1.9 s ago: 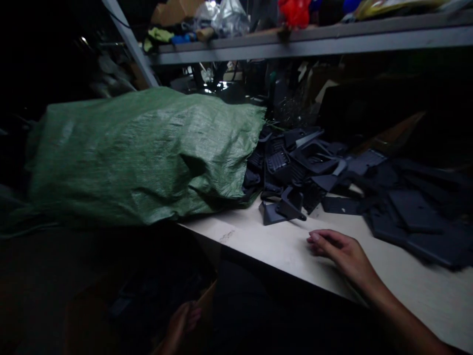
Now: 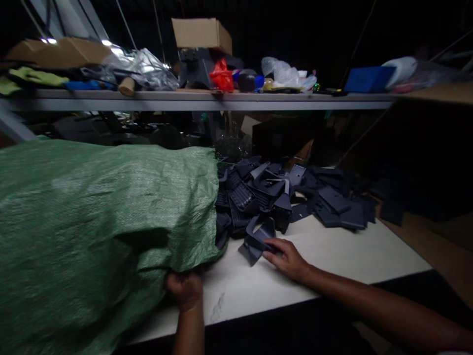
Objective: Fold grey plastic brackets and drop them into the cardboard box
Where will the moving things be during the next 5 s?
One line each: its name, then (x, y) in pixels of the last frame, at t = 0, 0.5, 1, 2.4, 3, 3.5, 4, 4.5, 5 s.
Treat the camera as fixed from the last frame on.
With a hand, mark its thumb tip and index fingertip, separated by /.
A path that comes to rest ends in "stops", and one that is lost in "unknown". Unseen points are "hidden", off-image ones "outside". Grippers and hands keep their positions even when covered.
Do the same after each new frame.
ribbed grey plastic bracket: hidden hidden hidden (300, 331) (323, 347) (302, 327) (295, 316) stops
grey plastic cover plate with keyhole: (298, 212) (298, 212) (298, 212) (302, 223) (321, 236) (316, 251) (290, 298) (288, 299) (285, 302)
dark grey plastic frame piece: (262, 244) (323, 205) (318, 190) hidden hidden hidden hidden hidden hidden
left hand: (192, 263)/(186, 262) (186, 264)/(175, 264) (200, 278)/(201, 286) (302, 324)/(297, 298) (299, 306)/(323, 307) (259, 300)/(288, 279) (265, 285)/(288, 269) (263, 284)/(286, 269) (268, 287)/(286, 271)
right hand: (264, 253)/(262, 243) (320, 209)/(318, 199) (322, 193)/(321, 191) (327, 231)/(322, 230) (342, 248)/(342, 239) (343, 287)/(326, 256) (320, 340)/(302, 296) (318, 337)/(298, 297) (315, 347)/(296, 299)

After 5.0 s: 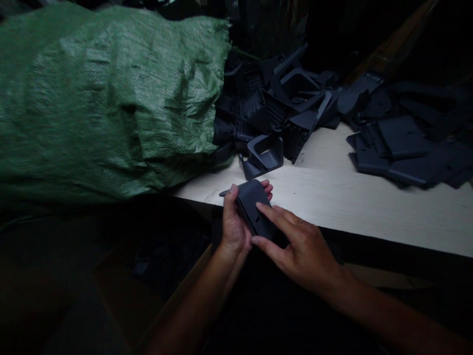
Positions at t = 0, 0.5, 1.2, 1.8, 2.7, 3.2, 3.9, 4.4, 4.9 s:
ribbed grey plastic bracket: (248, 212) (259, 213) (249, 217) (254, 222) (249, 225) (265, 219) (238, 181) (261, 201) (255, 214)
grey plastic cover plate with keyhole: (256, 209) (268, 225) (258, 230) (264, 228) (257, 228) (270, 221) (241, 178) (260, 216) (259, 228)
left hand: (232, 185)/(262, 184) (242, 186)/(271, 179) (242, 182)/(244, 186) (242, 181)/(246, 183) (237, 179)/(239, 181) (243, 180)/(256, 196) (226, 181)/(229, 181) (236, 183)/(255, 185) (250, 191)/(253, 190)
right hand: (259, 238)/(258, 205) (265, 205)/(256, 199) (258, 229)/(256, 220) (252, 236)/(253, 218) (265, 224)/(264, 227) (279, 198)/(282, 219) (293, 168)/(288, 178) (263, 221)/(257, 217) (264, 228)/(258, 233)

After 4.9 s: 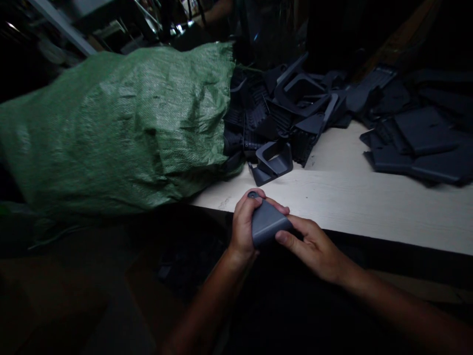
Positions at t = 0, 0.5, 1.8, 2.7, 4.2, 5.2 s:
ribbed grey plastic bracket: (266, 221) (265, 227) (278, 236) (256, 228) hidden hidden
grey plastic cover plate with keyhole: (271, 235) (268, 232) (280, 236) (259, 244) hidden hidden
ribbed grey plastic bracket: (305, 143) (305, 143) (305, 143) (305, 143) (305, 143) (320, 158)
right hand: (275, 234)/(270, 240) (279, 225)/(265, 222) (276, 207)/(277, 219) (266, 237)/(257, 233) (282, 202)/(283, 207) (332, 159)/(329, 171)

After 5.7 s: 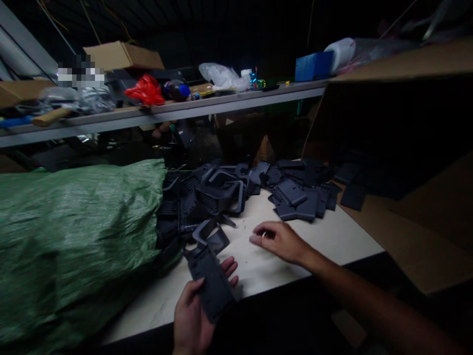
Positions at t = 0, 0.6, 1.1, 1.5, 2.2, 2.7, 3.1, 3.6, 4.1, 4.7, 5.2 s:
ribbed grey plastic bracket: (211, 283) (212, 308) (209, 305) (205, 307) (210, 300) (199, 298) (194, 307) (192, 308) (196, 323) (208, 336) (202, 296)
grey plastic cover plate with keyhole: (292, 191) (286, 191) (287, 191) (286, 187) (254, 239) (207, 289) (202, 302) (203, 323) (205, 333) (211, 337) (205, 291)
left hand: (205, 280)/(220, 261) (202, 282)/(234, 280) (179, 278)/(218, 266) (182, 285)/(222, 277) (175, 278)/(210, 263) (177, 275)/(211, 263) (180, 281)/(209, 265) (179, 274)/(190, 270) (191, 281)/(200, 282) (193, 298)/(190, 326) (184, 296)/(190, 305)
right hand: (253, 234)/(255, 231) (291, 198)/(292, 191) (286, 200)/(291, 190) (283, 199)/(290, 188) (256, 253)/(254, 236) (213, 322)/(209, 287) (209, 311)/(210, 279) (200, 316)/(204, 309) (203, 334)/(211, 322) (213, 300)/(223, 313) (220, 250)/(226, 251)

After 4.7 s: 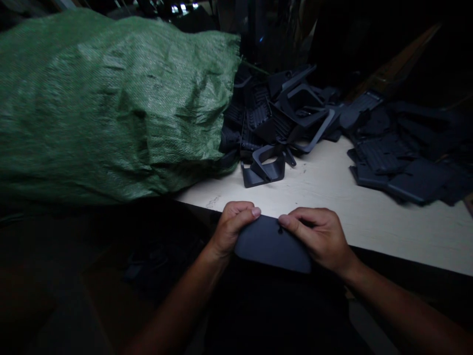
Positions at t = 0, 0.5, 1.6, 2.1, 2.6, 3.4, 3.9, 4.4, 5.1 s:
ribbed grey plastic bracket: (271, 244) (263, 210) (258, 219) (268, 230) (278, 240) (305, 262) (292, 262) (257, 228) (257, 222)
grey plastic cover plate with keyhole: (273, 246) (267, 207) (263, 231) (273, 238) (282, 245) (309, 267) (294, 261) (260, 226) (262, 234)
left hand: (259, 208)/(248, 226) (248, 201)/(248, 210) (255, 193)/(260, 196) unknown
right hand: (279, 219)/(282, 232) (296, 178)/(295, 182) (264, 231)/(256, 204) unknown

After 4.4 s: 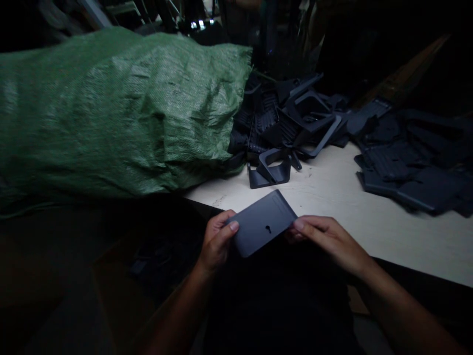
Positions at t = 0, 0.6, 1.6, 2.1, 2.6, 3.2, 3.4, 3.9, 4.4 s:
ribbed grey plastic bracket: (259, 225) (260, 220) (214, 240) hidden hidden hidden hidden hidden hidden
grey plastic cover plate with keyhole: (262, 223) (264, 230) (220, 251) hidden hidden hidden hidden hidden hidden
grey angled plastic bracket: (260, 178) (260, 178) (260, 178) (260, 178) (260, 178) (260, 178) (260, 178) (257, 197) (243, 183)
left hand: (239, 226)/(240, 232) (256, 200)/(262, 204) (201, 221)/(213, 226) (162, 294)/(169, 295) (193, 285)/(201, 288) (194, 227)/(200, 225) (224, 216)/(219, 203) (256, 209)/(259, 185) (237, 192)/(242, 177)
right hand: (293, 217)/(287, 229) (266, 227)/(256, 224) (233, 241)/(236, 226) unknown

